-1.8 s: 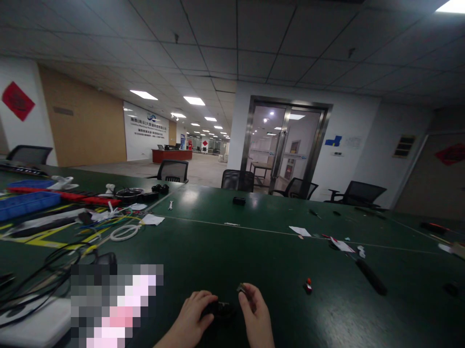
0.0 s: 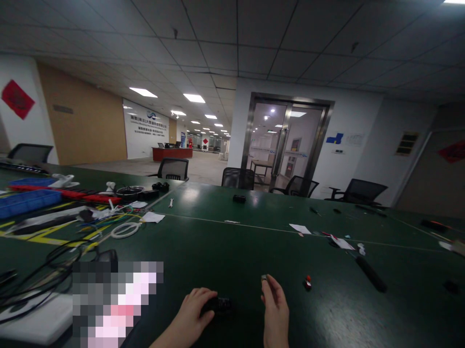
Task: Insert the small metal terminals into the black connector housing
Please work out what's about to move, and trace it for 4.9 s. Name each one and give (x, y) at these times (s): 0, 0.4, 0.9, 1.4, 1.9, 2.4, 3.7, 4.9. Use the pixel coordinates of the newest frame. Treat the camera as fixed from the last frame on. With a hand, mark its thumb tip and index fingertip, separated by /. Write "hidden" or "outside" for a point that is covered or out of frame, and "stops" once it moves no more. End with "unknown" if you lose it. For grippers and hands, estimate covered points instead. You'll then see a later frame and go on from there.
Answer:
small metal terminal: (264, 277) (264, 277) (251, 279) (221, 306) (221, 308) (222, 307) (222, 303) (221, 308)
right hand: (266, 281)/(267, 277) (265, 280)/(266, 277) (252, 283)/(254, 276) (228, 316)/(222, 304) (228, 314)/(221, 305) (229, 316)/(220, 305) (228, 319)/(225, 300) (226, 320)/(222, 307)

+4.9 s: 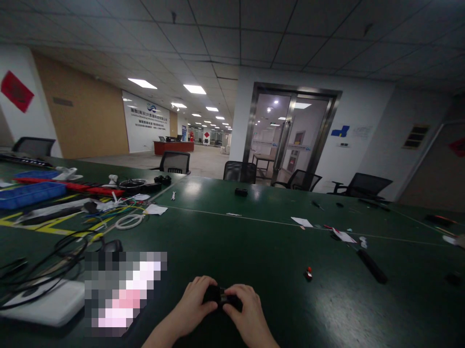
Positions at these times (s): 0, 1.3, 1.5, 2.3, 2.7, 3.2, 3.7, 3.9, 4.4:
black connector housing: (221, 296) (223, 289) stops
small metal terminal: (223, 297) (233, 283) (238, 278) (257, 268) (260, 267) (258, 269) (246, 272) (233, 282) (226, 289)
left hand: (211, 307)/(218, 289) (220, 300)/(224, 283) (220, 301)/(224, 284) (218, 298)/(221, 278) (220, 294)/(221, 279) (217, 293)/(220, 280) (220, 298)/(223, 281) stops
right hand: (229, 308)/(225, 296) (235, 287)/(234, 278) (240, 281)/(238, 274) (260, 271)/(259, 265) (263, 271)/(261, 266) (262, 271)/(261, 266) (248, 275)/(248, 266) (236, 286)/(235, 277) (230, 297)/(227, 288)

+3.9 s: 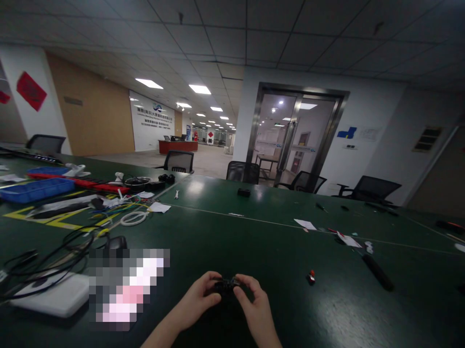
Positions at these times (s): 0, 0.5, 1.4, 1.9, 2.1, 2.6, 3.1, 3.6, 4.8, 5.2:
small metal terminal: (234, 282) (227, 289) (226, 298) (228, 295) (228, 296) (227, 294) (225, 295) (226, 296) (230, 286) (238, 278)
right hand: (237, 287)/(236, 278) (231, 297)/(228, 288) (231, 310)/(227, 292) (232, 308)/(229, 287) (231, 307)/(229, 289) (233, 305)/(228, 291) (229, 305)/(224, 290) (230, 303)/(226, 291) (233, 291)/(230, 283) (240, 283)/(237, 276)

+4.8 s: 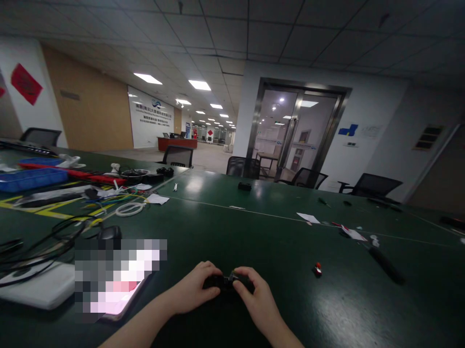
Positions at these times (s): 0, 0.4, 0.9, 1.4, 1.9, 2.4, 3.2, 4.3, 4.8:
small metal terminal: (233, 276) (242, 268) (253, 263) (255, 262) (244, 267) (225, 287) (226, 288) (228, 284) (229, 284)
left hand: (218, 293)/(225, 279) (217, 293)/(225, 279) (215, 293)/(223, 275) (214, 296)/(222, 276) (215, 296)/(222, 275) (215, 296)/(224, 277) (216, 294)/(224, 277) (216, 288)/(218, 288) (216, 288)/(215, 284)
right hand: (237, 282)/(233, 273) (244, 273)/(241, 266) (255, 263)/(253, 256) (260, 261)/(255, 257) (246, 271)/(245, 263) (228, 295)/(224, 288) (231, 297)/(226, 287) (236, 294)/(230, 281) (236, 295)/(230, 281)

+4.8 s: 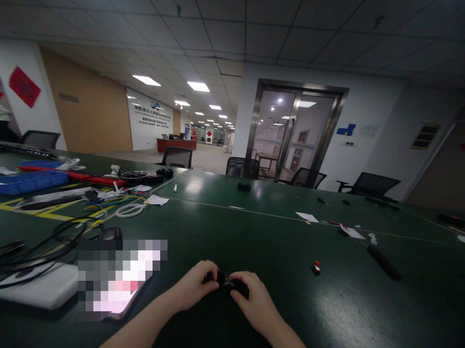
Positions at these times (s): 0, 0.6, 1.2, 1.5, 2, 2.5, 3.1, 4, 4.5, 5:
small metal terminal: (229, 282) (229, 285) (229, 284) (231, 279) (246, 266) (257, 259) (259, 258) (252, 261) (225, 284) (227, 285)
left hand: (216, 286)/(215, 283) (219, 293)/(225, 276) (220, 295)/(227, 277) (219, 293)/(226, 276) (218, 293)/(226, 274) (219, 292)/(227, 273) (217, 292)/(227, 273) (217, 292)/(226, 274) stops
right hand: (236, 293)/(230, 279) (236, 295)/(232, 277) (233, 294)/(228, 284) (236, 285)/(232, 276) (248, 270)/(245, 262) (259, 262)/(257, 256) (261, 260)/(260, 254) (254, 265)/(253, 256) (231, 291)/(222, 283) (233, 292)/(223, 284)

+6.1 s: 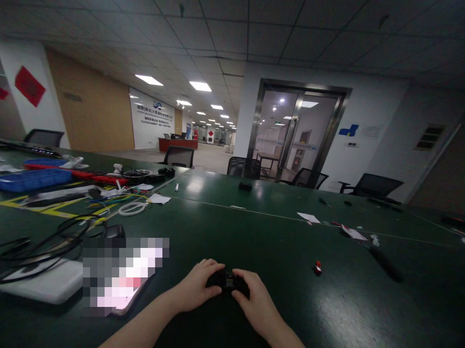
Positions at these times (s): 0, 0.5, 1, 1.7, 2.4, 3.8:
small metal terminal: (229, 281) (230, 282) (230, 281) (230, 281) (231, 277) (263, 255)
right hand: (238, 293)/(234, 272) (238, 292)/(233, 273) (238, 292)/(233, 273) (235, 293)/(231, 276) (235, 285)/(232, 278) (265, 261)/(265, 253)

